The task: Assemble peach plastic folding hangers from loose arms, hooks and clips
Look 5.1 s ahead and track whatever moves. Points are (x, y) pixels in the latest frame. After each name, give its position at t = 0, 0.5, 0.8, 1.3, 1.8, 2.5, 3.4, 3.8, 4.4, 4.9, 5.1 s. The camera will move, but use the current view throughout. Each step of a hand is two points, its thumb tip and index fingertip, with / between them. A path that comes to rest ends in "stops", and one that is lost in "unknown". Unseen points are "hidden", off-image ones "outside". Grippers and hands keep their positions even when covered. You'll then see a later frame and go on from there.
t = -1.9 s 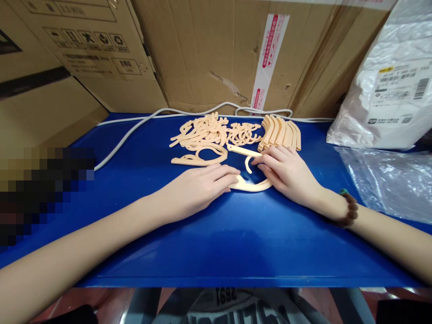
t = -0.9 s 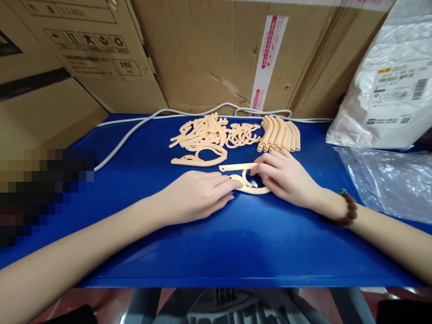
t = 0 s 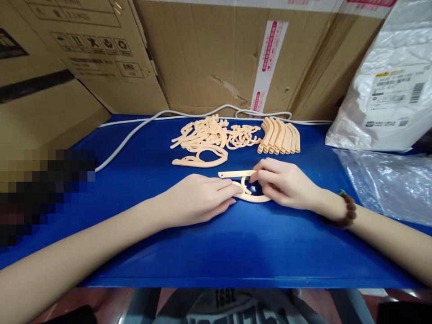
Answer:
peach plastic folding hanger: (248, 186) (248, 188) (250, 192) (241, 214) (231, 203) (238, 190) (239, 184) (239, 184) (241, 183) (237, 182) (237, 183)
left hand: (235, 199)/(236, 196) (234, 200)/(238, 196) (234, 200)/(237, 197) (238, 204)/(224, 202) (237, 196)/(230, 192) (228, 180)/(234, 179) (238, 197)/(239, 176) (237, 198)/(240, 179) (237, 188)/(240, 179) (199, 134)/(192, 134) (203, 136)/(193, 138)
right hand: (262, 182)/(251, 185) (257, 189)/(252, 187) (267, 200)/(253, 190) (254, 238)/(248, 215) (246, 207)/(255, 193) (247, 205)/(256, 201) (248, 204)/(256, 200) (248, 199)/(252, 195) stops

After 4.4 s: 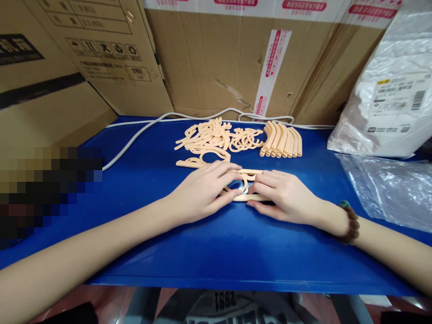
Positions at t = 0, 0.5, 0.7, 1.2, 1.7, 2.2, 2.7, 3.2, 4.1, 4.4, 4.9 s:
peach plastic hanger clip piece: hidden hidden (193, 133) (217, 122) (256, 176) (267, 183) (259, 165) (273, 155) (284, 178) (281, 185) (280, 184)
left hand: (239, 191)/(242, 181) (203, 136)/(196, 136) (206, 138)/(197, 141) (218, 132)/(210, 145) (249, 200)/(239, 208) (240, 185)/(241, 187) (243, 189)/(241, 178) (249, 203)/(250, 189) (244, 192)/(246, 192) (245, 191)/(245, 193) (247, 195)/(249, 191)
right hand: (250, 202)/(253, 198) (250, 201)/(253, 198) (251, 202)/(253, 199) (250, 201)/(242, 183) (254, 203)/(244, 178) (262, 185)/(257, 181) (264, 181)/(250, 179) (275, 165)/(261, 146) (273, 189)/(270, 182) (269, 193)/(268, 190) (269, 191)/(273, 196)

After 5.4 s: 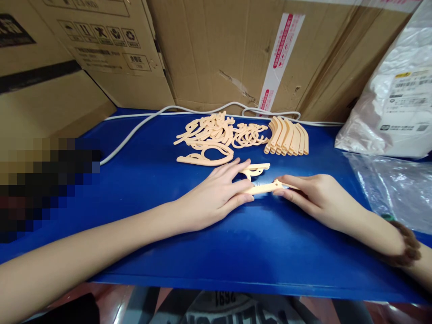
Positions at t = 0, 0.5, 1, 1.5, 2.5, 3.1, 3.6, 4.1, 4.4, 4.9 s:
peach plastic folding hanger: (251, 181) (252, 182) (252, 183) (253, 186) (253, 196) (251, 196) (252, 196) (251, 196) (250, 196) (249, 202)
peach plastic hanger clip piece: (286, 185) (284, 188) (284, 190) (288, 195) (291, 213) (285, 211) (284, 210) (285, 207) (281, 193) (263, 207)
left hand: (253, 197)/(253, 193) (252, 196)/(250, 196) (252, 198)/(248, 198) (252, 200)/(248, 200) (250, 199)/(259, 195) (251, 202)/(254, 181) (249, 198)/(252, 185) (250, 197)/(252, 188) (250, 198)/(252, 185) (247, 196)/(252, 182)
right hand: (278, 191)/(276, 193) (279, 192)/(279, 182) (277, 193)/(278, 178) (276, 196)/(298, 197) (281, 246)/(294, 216) (270, 236)/(281, 209) (269, 230)/(279, 207) (270, 223)/(277, 199) (268, 233)/(273, 193) (271, 245)/(257, 209)

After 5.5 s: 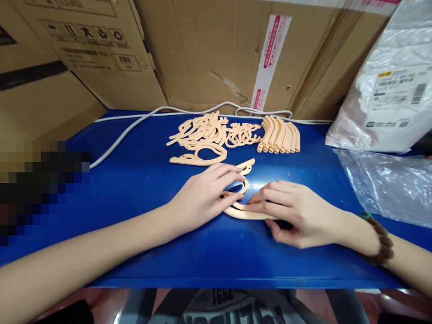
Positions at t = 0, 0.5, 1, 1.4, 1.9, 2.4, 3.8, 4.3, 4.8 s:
peach plastic folding hanger: (241, 193) (241, 194) (238, 190) (239, 190) (248, 197) (255, 194) (201, 140) (200, 151) (201, 151)
peach plastic hanger clip piece: (247, 208) (247, 211) (241, 204) (246, 197) (257, 195) (254, 180) hidden hidden hidden
left hand: (241, 193)/(246, 184) (242, 193)/(247, 184) (233, 181)/(247, 181) (229, 182)/(245, 184) (229, 181)/(248, 175) (243, 205)/(251, 174) (196, 155)/(202, 120) (190, 161)/(200, 133) (190, 162)/(200, 139)
right hand: (269, 218)/(247, 212) (266, 222)/(248, 217) (269, 209)/(247, 207) (268, 198)/(253, 191) (261, 199)/(255, 176) (258, 220)/(248, 179) (269, 182)/(266, 168) (268, 184)/(263, 173) (267, 185)/(261, 174)

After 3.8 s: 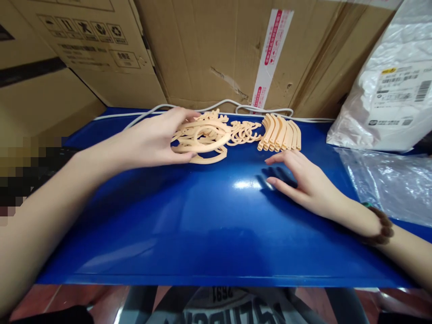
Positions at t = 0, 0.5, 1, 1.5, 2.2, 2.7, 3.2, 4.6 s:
peach plastic folding hanger: (201, 138) (200, 149) stops
left hand: (196, 153)/(202, 117) (190, 159)/(200, 131) (190, 160)/(200, 137) (194, 161)/(201, 140) (192, 161)/(201, 140) (193, 161)/(200, 140) (215, 169)/(217, 137) (236, 197)/(242, 170)
right hand: (270, 180)/(267, 167) (268, 183)/(264, 172) (268, 184)/(262, 172) (268, 183)/(261, 173) (268, 184)/(260, 173) (268, 184)/(260, 173) (267, 184)/(259, 174) (267, 184)/(254, 167)

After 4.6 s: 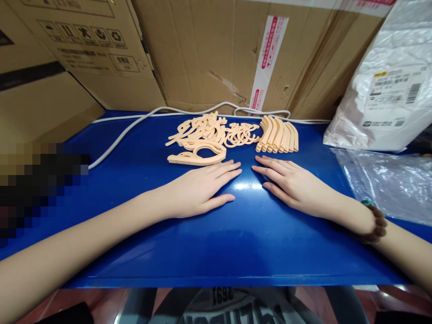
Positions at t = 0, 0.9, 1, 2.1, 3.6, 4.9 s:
pair of curved peach hanger arms: (293, 134) (299, 136) (297, 135) (275, 150) (254, 172) (252, 172)
left hand: (235, 198)/(240, 171) (234, 198)/(241, 172) (234, 199)/(241, 172) (235, 191)/(250, 168) (232, 180)/(234, 173) (187, 132)/(174, 136)
right hand: (265, 185)/(252, 168) (292, 147)/(299, 126) (291, 148)/(293, 133) (289, 165)/(296, 153) (269, 180)/(261, 171) (268, 182)/(263, 170)

